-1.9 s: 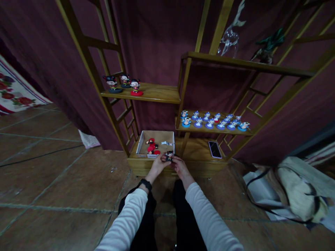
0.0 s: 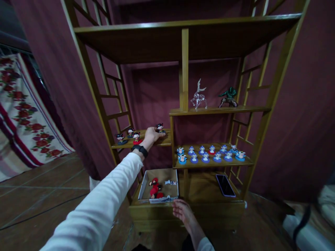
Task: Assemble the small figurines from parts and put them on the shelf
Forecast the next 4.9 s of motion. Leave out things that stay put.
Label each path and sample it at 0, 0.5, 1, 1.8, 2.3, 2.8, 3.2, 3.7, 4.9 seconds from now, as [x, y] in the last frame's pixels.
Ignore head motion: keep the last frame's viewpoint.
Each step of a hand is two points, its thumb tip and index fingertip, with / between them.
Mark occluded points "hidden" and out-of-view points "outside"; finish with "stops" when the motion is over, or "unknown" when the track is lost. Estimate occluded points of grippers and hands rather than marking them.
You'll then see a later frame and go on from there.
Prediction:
black-haired figurine on dark base: [166, 153] [166, 132] stops
black-haired figurine on red base: [137, 139] [137, 139] [137, 139] [137, 139] [137, 139] [137, 139] [136, 138] [148, 167] [148, 187]
right hand: [178, 204]/[176, 202] [179, 203]/[177, 201] [178, 203]/[176, 202] [178, 202]/[176, 202] [178, 202]/[177, 201] [178, 203]/[177, 202] [176, 203]/[175, 203] [173, 193]/[172, 191] [170, 193]/[172, 192]

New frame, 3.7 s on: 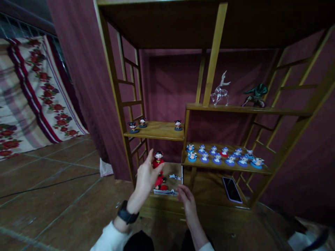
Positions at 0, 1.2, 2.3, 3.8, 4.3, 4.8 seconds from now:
black-haired figurine on red base: [158, 160] [153, 178] [154, 181] stops
black-haired figurine with dark round base: hidden [181, 187] [180, 188] [175, 187] [173, 191] [170, 191]
left hand: [162, 164]/[152, 150] [155, 181]/[156, 177] [165, 189]/[166, 184] [170, 186]/[173, 189] [169, 190]/[172, 194] [168, 193]/[169, 194]
right hand: [180, 189]/[179, 187] [176, 188]/[177, 187] [176, 189]/[177, 187] [173, 188]/[174, 185] [172, 192]/[171, 188] [172, 194]/[175, 182]

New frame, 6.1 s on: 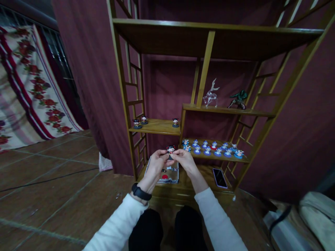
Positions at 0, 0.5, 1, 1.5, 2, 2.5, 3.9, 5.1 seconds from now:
black-haired figurine with dark round base: [171, 152] [167, 157] [165, 158] [168, 156] [166, 159] [167, 159] [172, 174] [179, 175]
left hand: [169, 155]/[166, 152] [168, 162]/[167, 156] [166, 163]/[163, 158] [170, 165]/[167, 156] [168, 163]/[167, 162] [169, 165]/[168, 162] [169, 181]/[171, 171] [172, 180]/[176, 176]
right hand: [171, 155]/[172, 154] [170, 158]/[170, 156] [167, 161]/[168, 157] [171, 161]/[171, 155] [169, 166]/[169, 158] [171, 166]/[171, 161] [171, 178]/[172, 172] [175, 180]/[177, 172]

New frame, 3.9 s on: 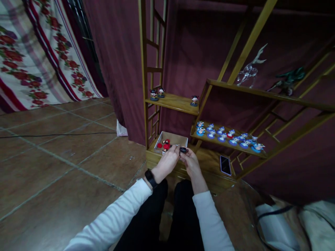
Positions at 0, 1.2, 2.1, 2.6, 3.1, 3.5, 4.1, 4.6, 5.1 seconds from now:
black-haired figurine with dark round base: [183, 150] [189, 152] [182, 151] [181, 153] [174, 160] stops
left hand: [179, 155]/[182, 147] [182, 156]/[186, 153] [185, 160]/[184, 154] [184, 162]/[183, 155] [177, 167]/[175, 162] stops
right hand: [181, 154]/[183, 149] [185, 156]/[188, 150] [182, 155]/[182, 153] [180, 157]/[180, 155] [178, 165]/[178, 162] stops

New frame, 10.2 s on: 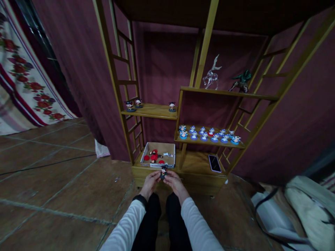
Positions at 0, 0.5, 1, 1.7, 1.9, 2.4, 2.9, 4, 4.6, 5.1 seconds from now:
black-haired figurine with dark round base: [163, 172] [165, 172] [164, 171] [162, 174] [161, 172] [158, 128] [165, 108] [170, 109] stops
left hand: [162, 174]/[162, 172] [165, 178]/[164, 172] [166, 179]/[164, 172] [165, 180]/[163, 172] [164, 178]/[162, 171] [163, 135]/[159, 129] [168, 115]/[164, 111] [172, 114]/[164, 103] stops
right hand: [166, 176]/[167, 172] [168, 174]/[168, 172] [167, 176]/[167, 172] [167, 176]/[167, 172] [166, 174]/[166, 172] [169, 175]/[168, 172] [173, 174]/[172, 172] [176, 171]/[175, 170] stops

